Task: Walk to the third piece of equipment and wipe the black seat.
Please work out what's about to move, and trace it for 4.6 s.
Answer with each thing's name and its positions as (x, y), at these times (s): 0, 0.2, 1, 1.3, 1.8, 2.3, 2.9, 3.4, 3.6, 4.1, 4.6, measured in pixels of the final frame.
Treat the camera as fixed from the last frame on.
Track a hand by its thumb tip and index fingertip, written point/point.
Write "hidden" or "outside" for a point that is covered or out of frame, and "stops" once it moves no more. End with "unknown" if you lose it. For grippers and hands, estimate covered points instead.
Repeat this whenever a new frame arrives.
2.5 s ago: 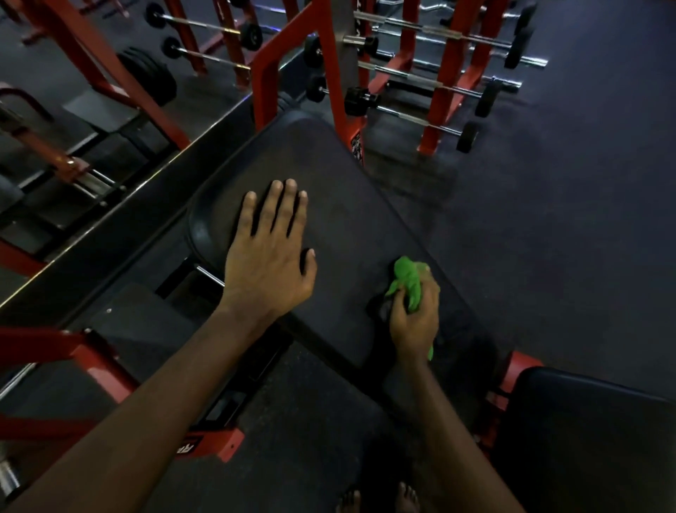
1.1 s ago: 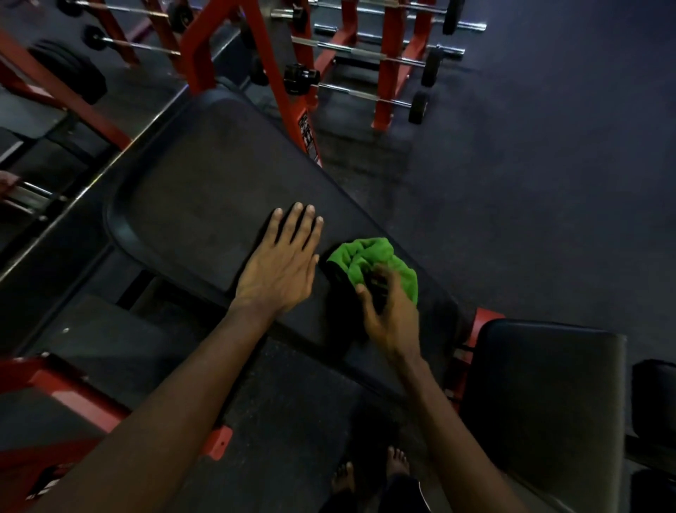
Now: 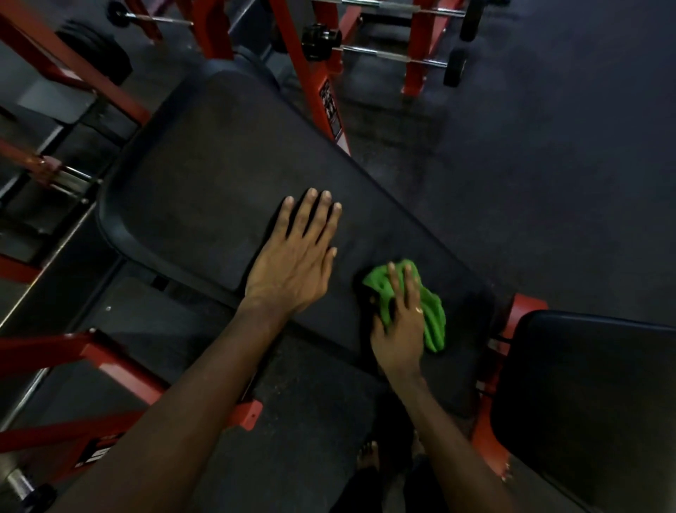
green and black towel: (408, 301) (460, 326) (423, 323) (430, 309) (460, 332) (449, 324) (472, 347) (493, 344) (482, 367) (492, 358) (490, 297)
left hand: (330, 244)/(331, 197) (333, 244)/(333, 197) (333, 246)/(331, 197) (353, 258)/(354, 215) (422, 285)/(428, 257) (420, 286)/(431, 252) stops
right hand: (380, 304)/(393, 270) (447, 298)/(466, 295) (399, 311)/(424, 286) (416, 291)/(436, 270) (443, 316)/(466, 304) (435, 307)/(456, 290) (456, 321)/(486, 319) (488, 320)/(498, 331) (479, 339)/(489, 351) (486, 335)/(496, 346) (481, 278)/(494, 279)

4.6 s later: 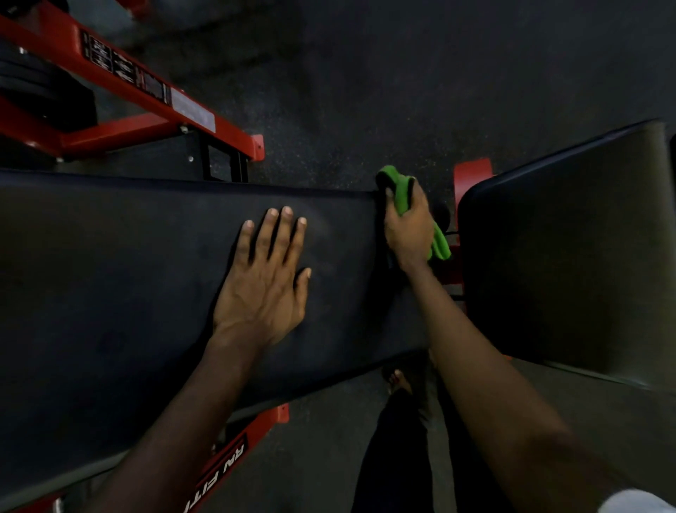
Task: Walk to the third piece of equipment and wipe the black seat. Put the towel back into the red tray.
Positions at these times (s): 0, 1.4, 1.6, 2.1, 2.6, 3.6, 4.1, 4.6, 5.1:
green and black towel: (410, 208) (421, 299) (464, 278) outside hidden hidden hidden hidden outside
left hand: (303, 266)/(293, 214) (305, 271)/(290, 224) (349, 257)/(327, 210) outside unknown
right hand: (387, 194)/(406, 182) (401, 300)/(410, 270) (448, 264)/(455, 240) outside unknown

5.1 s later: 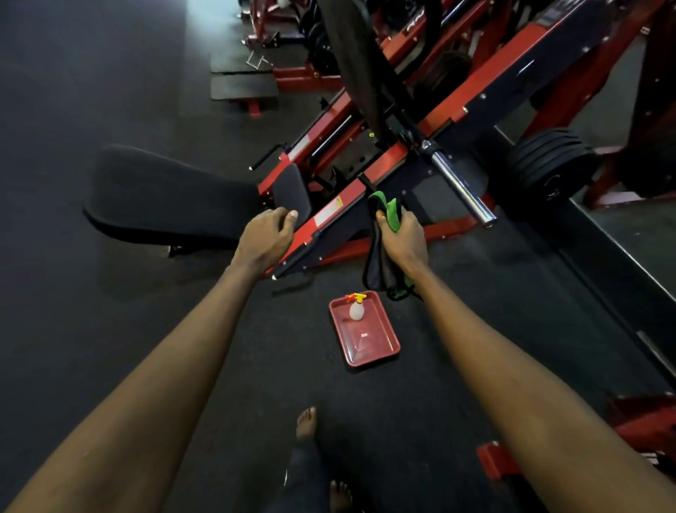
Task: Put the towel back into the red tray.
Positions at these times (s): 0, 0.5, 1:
green and black towel: (384, 241) (377, 268) (372, 316)
left hand: (294, 212)/(287, 233) (326, 236)/(327, 240) (344, 287)/(343, 288)
right hand: (379, 216)/(387, 219) (377, 250)/(383, 252) (375, 309)/(378, 306)

